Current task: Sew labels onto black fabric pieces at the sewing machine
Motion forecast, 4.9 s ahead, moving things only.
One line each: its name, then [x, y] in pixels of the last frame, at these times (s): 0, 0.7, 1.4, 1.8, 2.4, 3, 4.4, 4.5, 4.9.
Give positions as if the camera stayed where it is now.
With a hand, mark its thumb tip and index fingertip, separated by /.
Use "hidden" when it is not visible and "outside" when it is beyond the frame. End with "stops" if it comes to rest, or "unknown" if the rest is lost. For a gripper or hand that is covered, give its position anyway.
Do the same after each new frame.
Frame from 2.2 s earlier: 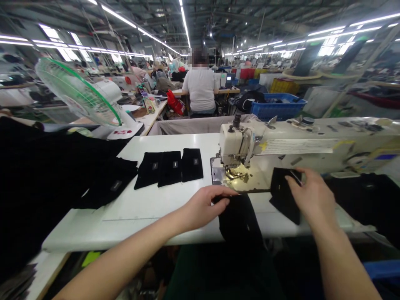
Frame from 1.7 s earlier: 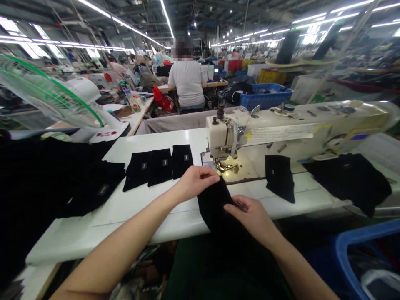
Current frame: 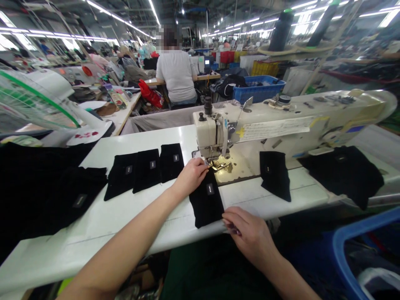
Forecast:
black labeled fabric piece: [206, 198] [208, 197] [204, 181] [201, 168] [195, 153] [191, 150] [172, 157] stops
black labeled fabric piece: [274, 174] [274, 174] [274, 174] [274, 174] [274, 174] [273, 168] [221, 227] [220, 210] [210, 201]
small thread snips: [231, 227] [229, 226] [224, 215] [219, 194] [215, 183] [268, 187] [244, 188] [257, 182] [254, 200]
left hand: [208, 170]/[210, 169] [203, 176]/[211, 172] [216, 216]/[221, 212] [212, 196]/[217, 194] [207, 177]/[211, 175] [206, 173]/[210, 167] [216, 232]/[219, 228] [208, 209]/[208, 205] [194, 175]/[195, 176]
right hand: [234, 223]/[222, 220] [232, 224]/[221, 219] [230, 215]/[220, 207] [221, 194]/[216, 190] [220, 184]/[214, 180] [265, 186]/[267, 180] [229, 192]/[230, 196] [237, 185]/[239, 188] [238, 203]/[243, 207]

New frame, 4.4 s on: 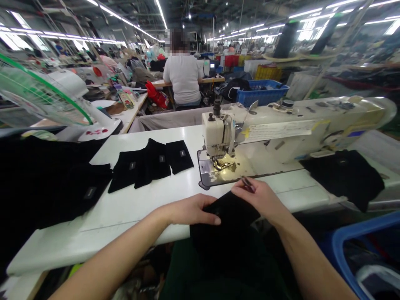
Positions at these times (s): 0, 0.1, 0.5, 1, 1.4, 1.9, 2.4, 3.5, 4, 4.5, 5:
black labeled fabric piece: [226, 218] [225, 203] [215, 196] [211, 199] [211, 194] [210, 194] [210, 191] [207, 167] [204, 155] [201, 148] [198, 148]
small thread snips: [248, 184] [260, 180] [257, 196] [244, 209] [234, 220] [232, 219] [229, 216] [224, 195] [224, 190] [225, 186] [227, 185]
left hand: [221, 223]/[223, 220] [213, 203]/[213, 199] [201, 170]/[200, 172] [214, 169]/[212, 168] [212, 169]/[214, 168] [213, 168]/[215, 167] [210, 167]/[214, 165] [215, 197]/[220, 192] [212, 178]/[216, 175] [211, 168]/[215, 166] [206, 166]/[210, 159]
right hand: [233, 187]/[234, 191] [241, 181]/[243, 185] [241, 199]/[245, 203] [233, 221]/[223, 217] [238, 216]/[226, 215] [235, 218]/[225, 217] [233, 215]/[225, 214] [226, 196]/[220, 192] [222, 181]/[217, 177] [226, 187]/[220, 181] [227, 184]/[224, 183]

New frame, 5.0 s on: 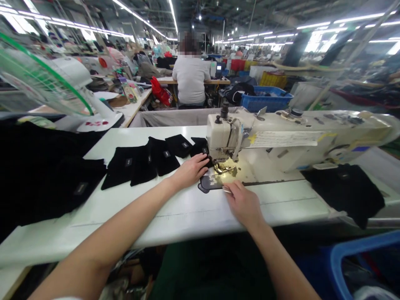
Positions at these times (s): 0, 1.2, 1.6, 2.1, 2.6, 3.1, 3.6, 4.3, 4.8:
black labeled fabric piece: [179, 146] [170, 217] [187, 179] [181, 162] [175, 160] [157, 165] [136, 176] hidden hidden
black labeled fabric piece: [201, 150] [183, 174] hidden hidden hidden hidden hidden hidden hidden
stack of black labeled fabric pieces: [72, 185] [72, 185] [72, 185] [72, 185] [72, 185] [72, 185] [72, 185] outside [66, 201]
small thread snips: [227, 190] [188, 185] [180, 162] [172, 137] [153, 142] [134, 147] [116, 153] outside [73, 164]
left hand: [207, 169]/[211, 162] [128, 260]/[160, 243] [164, 196]/[179, 191] [161, 186]/[164, 188] [161, 182]/[163, 182] [136, 191]/[140, 188] [120, 207]/[116, 203] unknown
right hand: [227, 189]/[224, 188] [178, 194]/[185, 194] [186, 161]/[192, 157] [174, 139]/[174, 132] [161, 145]/[164, 139] [136, 153]/[141, 150] [115, 165]/[118, 162] outside [57, 174]/[66, 170]

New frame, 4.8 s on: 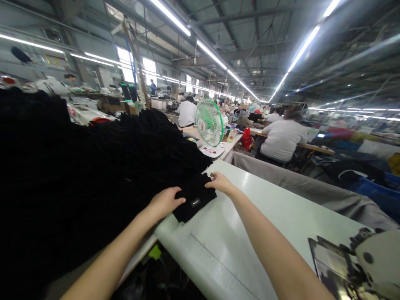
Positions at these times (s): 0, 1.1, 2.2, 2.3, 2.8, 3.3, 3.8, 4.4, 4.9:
stack of black labeled fabric pieces: [193, 197] [222, 232] [235, 254] [235, 253] [241, 259] [242, 267] [238, 268] [242, 273] [239, 279]
small thread snips: [212, 177] [272, 279] outside outside outside outside outside outside outside
left hand: [183, 197]/[183, 193] [222, 239]/[216, 223] [226, 266]/[228, 239] [223, 265]/[228, 243] [222, 276]/[232, 259] [228, 289]/[232, 258] [235, 290]/[236, 260] [235, 292]/[238, 261] [225, 290]/[236, 264]
right hand: [204, 179]/[207, 178] [264, 258]/[260, 264] outside outside outside/[289, 285] outside/[299, 282] outside/[285, 276] outside outside

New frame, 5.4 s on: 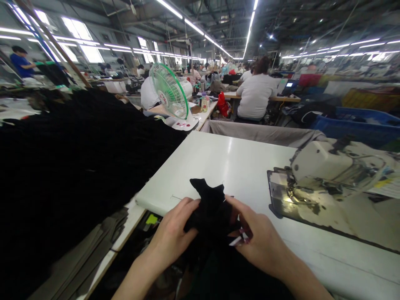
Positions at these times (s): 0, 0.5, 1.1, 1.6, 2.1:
stack of black labeled fabric pieces: [211, 220] [205, 238] [205, 218] [201, 214] [195, 210]
left hand: [188, 225]/[202, 205] [200, 222]/[200, 204] [203, 192]/[208, 191] [193, 167]/[195, 163] [175, 222]/[180, 200]
right hand: [241, 236]/[225, 202] [224, 258]/[222, 192] unknown

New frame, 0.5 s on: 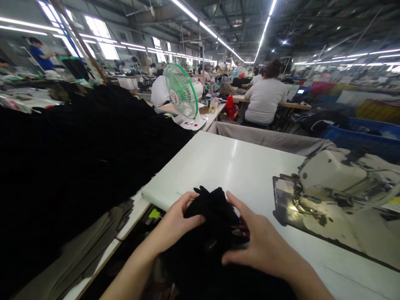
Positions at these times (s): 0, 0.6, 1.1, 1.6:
stack of black labeled fabric pieces: [209, 235] [211, 216] [207, 211] [202, 206]
left hand: [205, 219]/[206, 202] [210, 191]/[214, 189] [201, 165]/[202, 162] [184, 215]/[188, 196]

